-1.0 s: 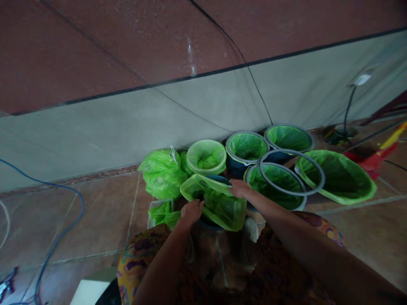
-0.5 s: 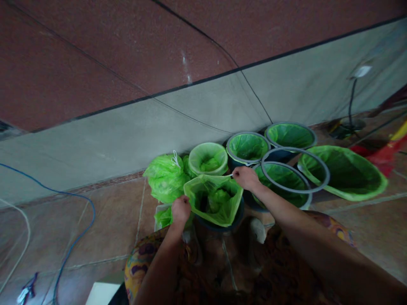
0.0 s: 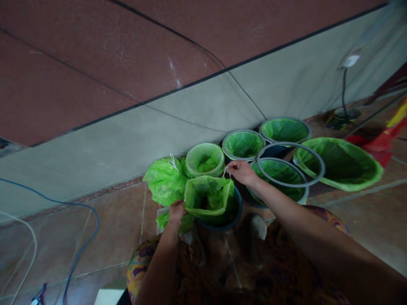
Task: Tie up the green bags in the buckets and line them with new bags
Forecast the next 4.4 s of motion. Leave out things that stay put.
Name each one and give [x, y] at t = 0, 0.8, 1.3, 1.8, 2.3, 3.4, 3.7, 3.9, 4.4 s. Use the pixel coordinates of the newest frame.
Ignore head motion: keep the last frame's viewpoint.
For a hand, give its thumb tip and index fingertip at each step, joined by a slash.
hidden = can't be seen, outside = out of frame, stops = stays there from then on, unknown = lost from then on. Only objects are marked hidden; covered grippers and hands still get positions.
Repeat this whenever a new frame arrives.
small green drawstring bag: [209, 197] [207, 198] [216, 204] [213, 206] [213, 201] [213, 205] [215, 205] [216, 207] [216, 201]
left hand: [185, 203]/[184, 199] [180, 204]/[182, 206] [181, 185]/[185, 187] [201, 171]/[204, 173] [206, 180]/[211, 184] [210, 189]/[212, 188] [209, 188]/[213, 187] [210, 188]/[214, 187] [208, 183]/[211, 185]
right hand: [227, 169]/[226, 172] [225, 172]/[223, 173] [220, 160]/[222, 163] [199, 189]/[201, 191] [210, 160]/[212, 157] [215, 185]/[215, 189] unknown

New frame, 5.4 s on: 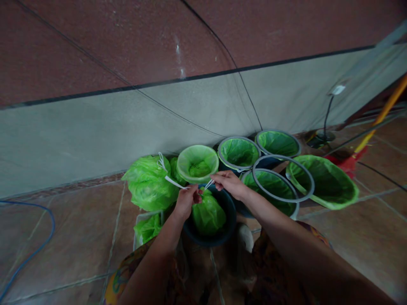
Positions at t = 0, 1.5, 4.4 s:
small green drawstring bag: [209, 214] [208, 218] [165, 171]
full tied green bag: [151, 180] [151, 180] [145, 173]
left hand: [200, 185]/[197, 194] [200, 196]/[205, 192] [146, 181]/[132, 173]
right hand: [208, 176]/[214, 185] [209, 192]/[206, 194] [161, 168]/[163, 156]

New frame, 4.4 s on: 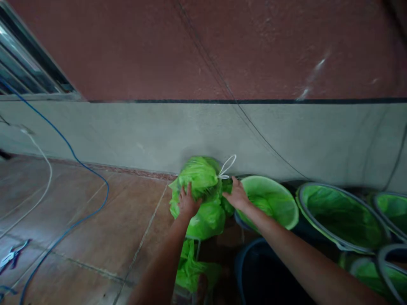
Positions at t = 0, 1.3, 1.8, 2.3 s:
full tied green bag: [199, 186] [195, 194] [197, 196] [189, 196]
left hand: [201, 198]/[189, 183] [204, 218]/[200, 200] [199, 222]/[205, 213] [191, 223]/[197, 210]

